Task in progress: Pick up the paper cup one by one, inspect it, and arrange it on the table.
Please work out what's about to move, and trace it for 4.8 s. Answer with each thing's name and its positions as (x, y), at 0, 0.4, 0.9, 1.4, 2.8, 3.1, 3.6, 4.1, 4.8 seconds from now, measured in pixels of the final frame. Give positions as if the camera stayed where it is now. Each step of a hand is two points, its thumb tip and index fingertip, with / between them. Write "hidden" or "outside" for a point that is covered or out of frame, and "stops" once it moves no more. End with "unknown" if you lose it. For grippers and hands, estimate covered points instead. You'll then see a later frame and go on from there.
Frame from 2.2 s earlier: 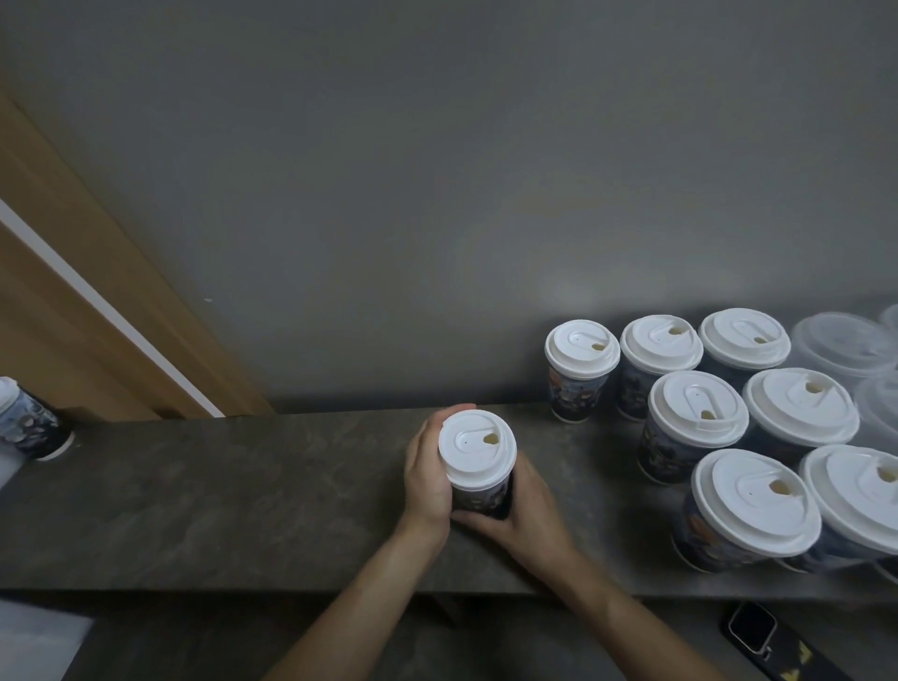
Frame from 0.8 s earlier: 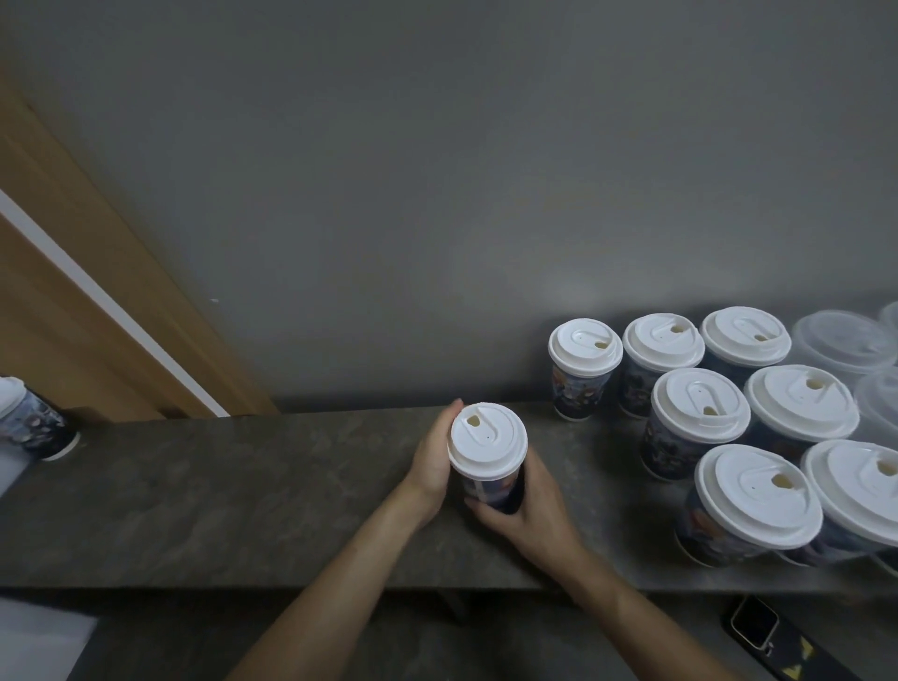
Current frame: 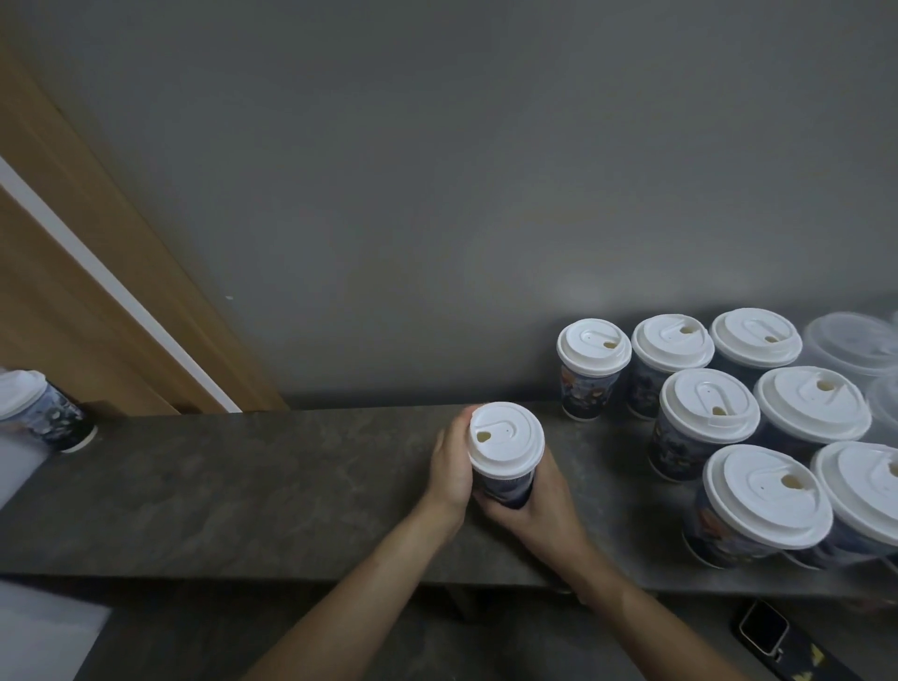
blue printed paper cup with white lid: (505, 455) (504, 453) (505, 450) (506, 453) (506, 450) (507, 449) (507, 437) (495, 443) (501, 422)
left hand: (470, 415)/(500, 417) (465, 414)/(493, 412) (480, 398)/(509, 410) (488, 396)/(521, 410) (478, 395)/(506, 409) (479, 394)/(513, 407) (477, 389)/(513, 401) (501, 382)/(505, 375) (485, 369)/(485, 378)
right hand: (476, 497)/(507, 437) (471, 496)/(511, 442) (478, 494)/(507, 443) (476, 494)/(504, 436) (482, 492)/(511, 447) (482, 492)/(513, 448) (483, 484)/(508, 447) (504, 489)/(456, 477) (517, 431)/(463, 487)

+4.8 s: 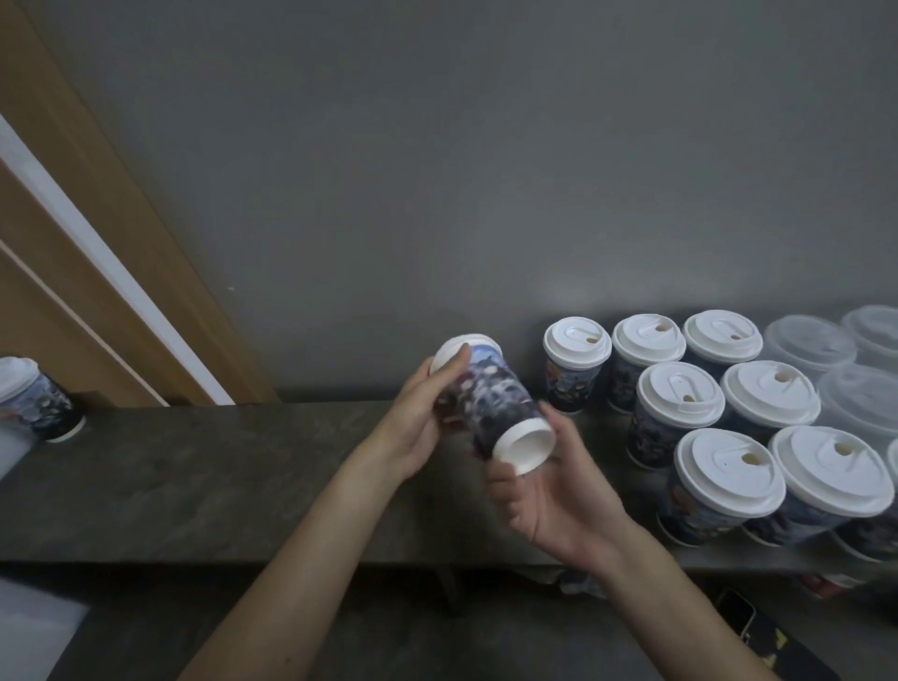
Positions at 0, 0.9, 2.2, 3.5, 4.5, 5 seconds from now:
blue printed paper cup with white lid: (492, 403) (487, 414) (484, 434) (492, 424) (558, 443) (583, 418)
left hand: (478, 355)/(477, 366) (469, 359)/(466, 352) (437, 369)/(491, 405) (461, 382)/(479, 394) (591, 467)/(551, 406) (613, 449)/(568, 392)
right hand: (508, 408)/(458, 460) (515, 411)/(471, 454) (507, 395)/(454, 450) (483, 432)/(525, 415) (550, 504)/(578, 460) (590, 510)/(598, 465)

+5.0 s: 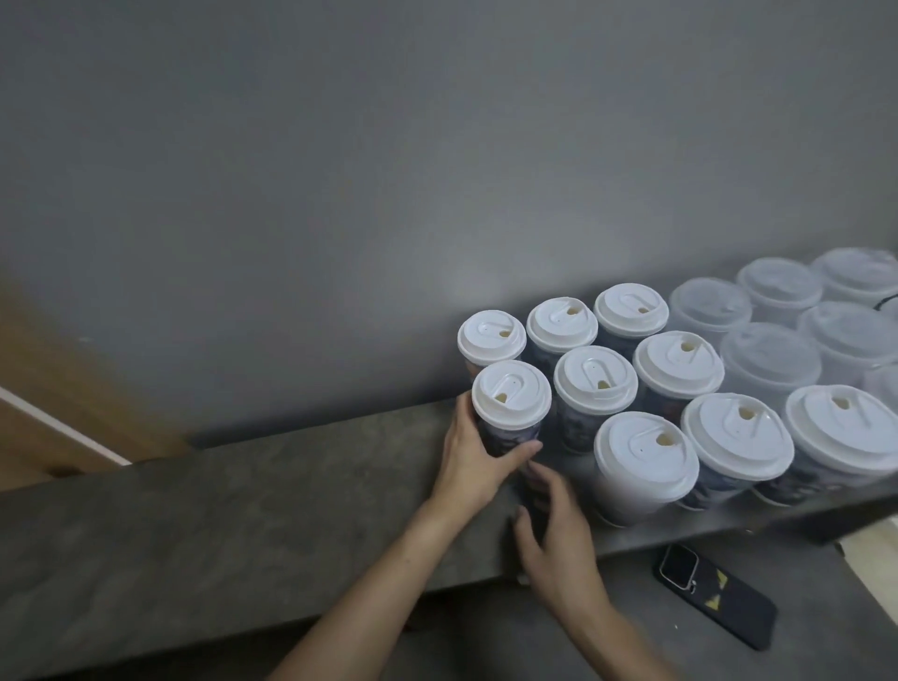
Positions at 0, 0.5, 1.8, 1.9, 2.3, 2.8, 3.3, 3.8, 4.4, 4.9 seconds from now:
blue printed paper cup with white lid: outside outside outside outside outside (183, 513) (221, 522) (245, 496) (270, 496) (261, 502)
left hand: (539, 446)/(489, 393) (471, 463)/(442, 429) outside outside (247, 488)/(202, 454) (377, 488)/(336, 430) (310, 464)/(340, 436) (323, 446)/(353, 428) (332, 435)/(367, 433) (338, 435)/(361, 437)
right hand: (525, 512)/(527, 464) (488, 520)/(475, 494) (41, 518)/(51, 488) (71, 516)/(80, 487) (234, 530)/(262, 456) (353, 522)/(370, 452) (336, 539)/(372, 453) (343, 531)/(370, 459) (358, 533)/(367, 467) (346, 528)/(375, 455)

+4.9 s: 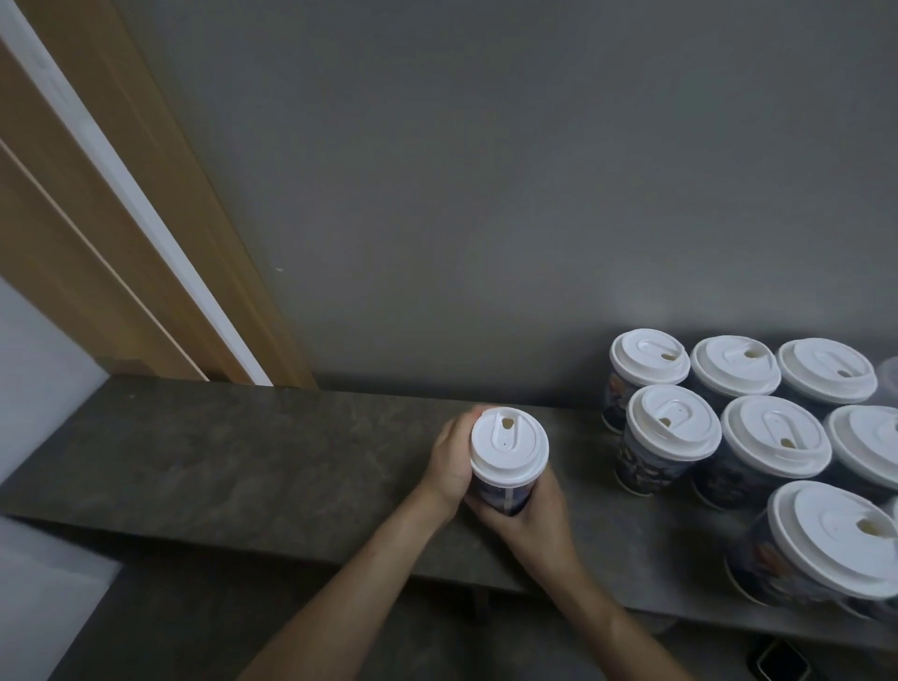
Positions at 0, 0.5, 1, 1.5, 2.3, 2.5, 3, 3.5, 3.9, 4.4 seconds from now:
left hand: (479, 414)/(506, 423) (484, 410)/(514, 415) (488, 410)/(515, 424) (491, 401)/(525, 420) (471, 407)/(501, 417) (480, 405)/(507, 422) (479, 408)/(506, 425) (465, 417)/(499, 426) (471, 413)/(503, 424) (476, 413)/(512, 428)

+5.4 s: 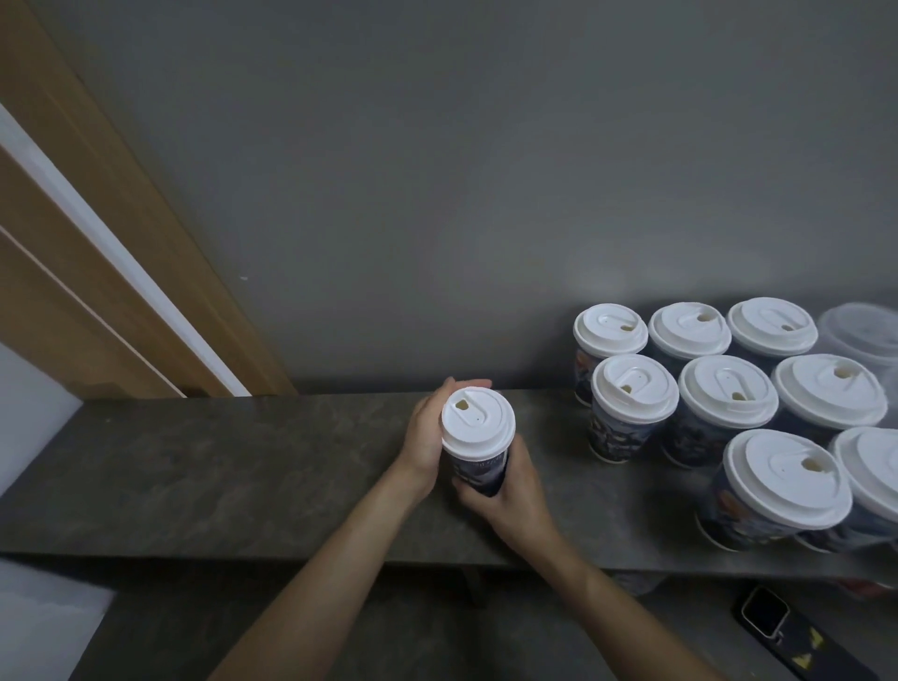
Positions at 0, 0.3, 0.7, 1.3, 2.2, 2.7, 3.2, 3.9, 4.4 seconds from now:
blue printed paper cup with white lid: (478, 441) (472, 441) (476, 442) (475, 442) (471, 439) (475, 443) (466, 436) (520, 399) (541, 371)
left hand: (454, 389)/(489, 394) (434, 400)/(464, 403) (439, 400)/(474, 403) (456, 388)/(490, 395) (448, 383)/(483, 398) (447, 393)/(482, 398) (437, 342)/(483, 376) (511, 347)/(497, 304) (517, 324)/(523, 303)
right hand: (454, 482)/(487, 427) (445, 484)/(485, 436) (446, 485)/(486, 434) (452, 484)/(483, 432) (446, 484)/(478, 428) (452, 489)/(479, 438) (465, 490)/(445, 486) (567, 395)/(454, 430) (584, 368)/(465, 434)

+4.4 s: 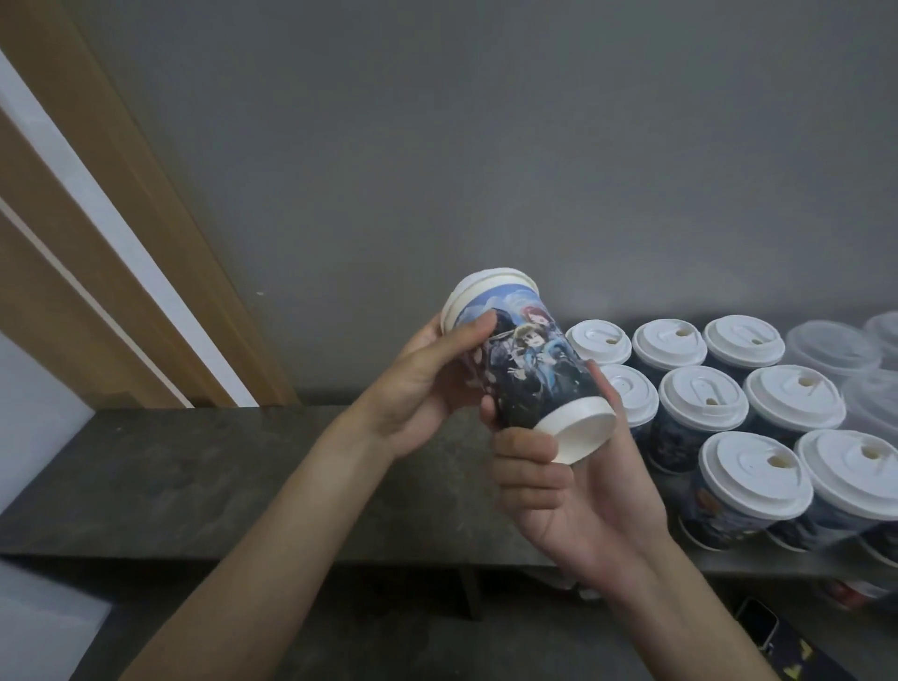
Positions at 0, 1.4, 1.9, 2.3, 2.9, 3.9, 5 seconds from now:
blue printed paper cup with white lid: (528, 365) (528, 344) (509, 348) (503, 352) (513, 355) (511, 359) (507, 371)
left hand: (506, 323)/(513, 310) (504, 282)/(517, 309) (489, 288)/(509, 299) (486, 294)/(522, 333) (489, 294)/(513, 306) (484, 309)/(523, 354) (464, 305)/(506, 341)
right hand: (563, 361)/(461, 415) (545, 374)/(472, 384) (542, 373)/(462, 386) (549, 351)/(471, 380) (552, 364)/(472, 400) (548, 332)/(464, 384) (553, 355)/(470, 420)

